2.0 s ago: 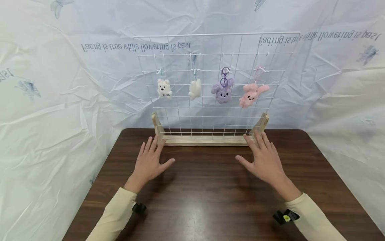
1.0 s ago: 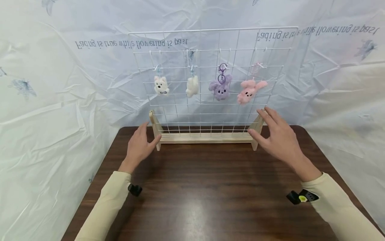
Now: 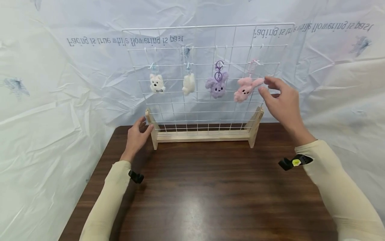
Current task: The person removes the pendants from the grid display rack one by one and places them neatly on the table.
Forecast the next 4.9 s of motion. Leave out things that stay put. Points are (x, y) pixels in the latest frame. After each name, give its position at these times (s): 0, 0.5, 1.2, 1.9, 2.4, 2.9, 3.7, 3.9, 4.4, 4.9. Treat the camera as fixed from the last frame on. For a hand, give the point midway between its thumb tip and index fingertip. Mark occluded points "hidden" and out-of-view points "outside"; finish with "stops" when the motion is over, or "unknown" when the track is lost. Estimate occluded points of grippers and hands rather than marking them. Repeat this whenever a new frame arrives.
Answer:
pink plush bunny keychain: (245, 88) (245, 88) (245, 88) (245, 88) (246, 89) (250, 90) (254, 92) (255, 94) (257, 99) (258, 112)
right hand: (266, 81) (264, 70) (258, 66) (257, 64) (258, 64) (261, 60) (268, 61) (269, 60) (272, 65) (273, 81)

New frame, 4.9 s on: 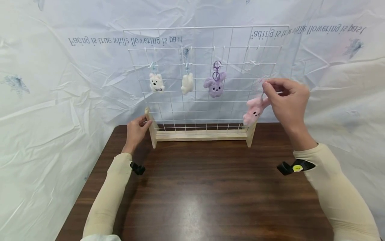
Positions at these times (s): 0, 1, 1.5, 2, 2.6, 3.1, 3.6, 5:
pink plush bunny keychain: (254, 110) (252, 137) (250, 147) (250, 160) (249, 170) (248, 174) (244, 172) (237, 173)
right hand: (268, 81) (264, 117) (262, 129) (260, 143) (259, 154) (256, 157) (247, 153) (232, 155)

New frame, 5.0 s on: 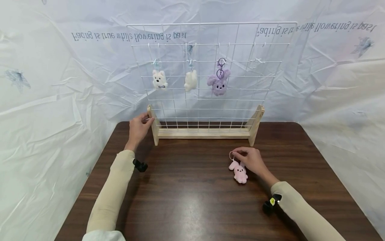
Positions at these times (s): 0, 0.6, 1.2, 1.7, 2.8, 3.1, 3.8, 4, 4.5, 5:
right hand: (234, 154) (233, 155) (237, 147) (238, 128) (238, 87) (234, 80) (226, 68) (224, 68) stops

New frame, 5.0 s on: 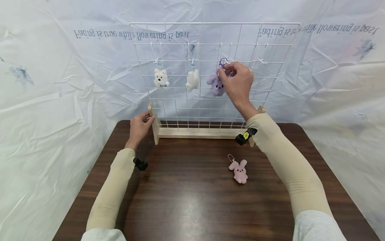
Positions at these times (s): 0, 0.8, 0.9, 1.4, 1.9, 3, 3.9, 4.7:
purple plush bunny keychain: (217, 85) (219, 86) (219, 86) (221, 88) (222, 92) (227, 124) (227, 138) (224, 155)
right hand: (224, 66) (227, 66) (227, 66) (229, 67) (230, 72) (234, 107) (232, 124) (228, 143)

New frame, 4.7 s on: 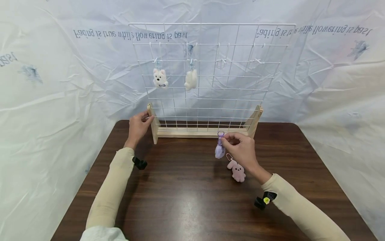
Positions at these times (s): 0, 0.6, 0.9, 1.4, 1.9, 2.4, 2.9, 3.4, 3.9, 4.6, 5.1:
purple plush bunny keychain: (220, 151) (218, 162) (218, 168) (214, 178) (210, 171) (212, 168) stops
right hand: (224, 139) (223, 152) (222, 158) (219, 168) (216, 165) (215, 160) (214, 158) (212, 156) (212, 156) (214, 145) (214, 126)

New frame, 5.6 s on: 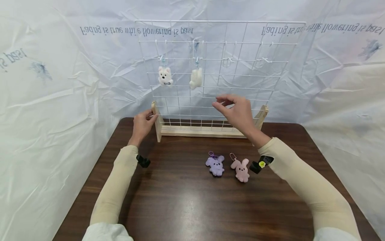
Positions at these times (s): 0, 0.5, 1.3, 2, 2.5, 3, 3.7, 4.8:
white plush dog keychain: (196, 78) (196, 78) (196, 78) (194, 80) (194, 79) (196, 78) (197, 82) (199, 100)
right hand: (215, 100) (208, 79) (198, 62) (196, 62) (198, 61) (198, 60) (199, 65) (203, 86)

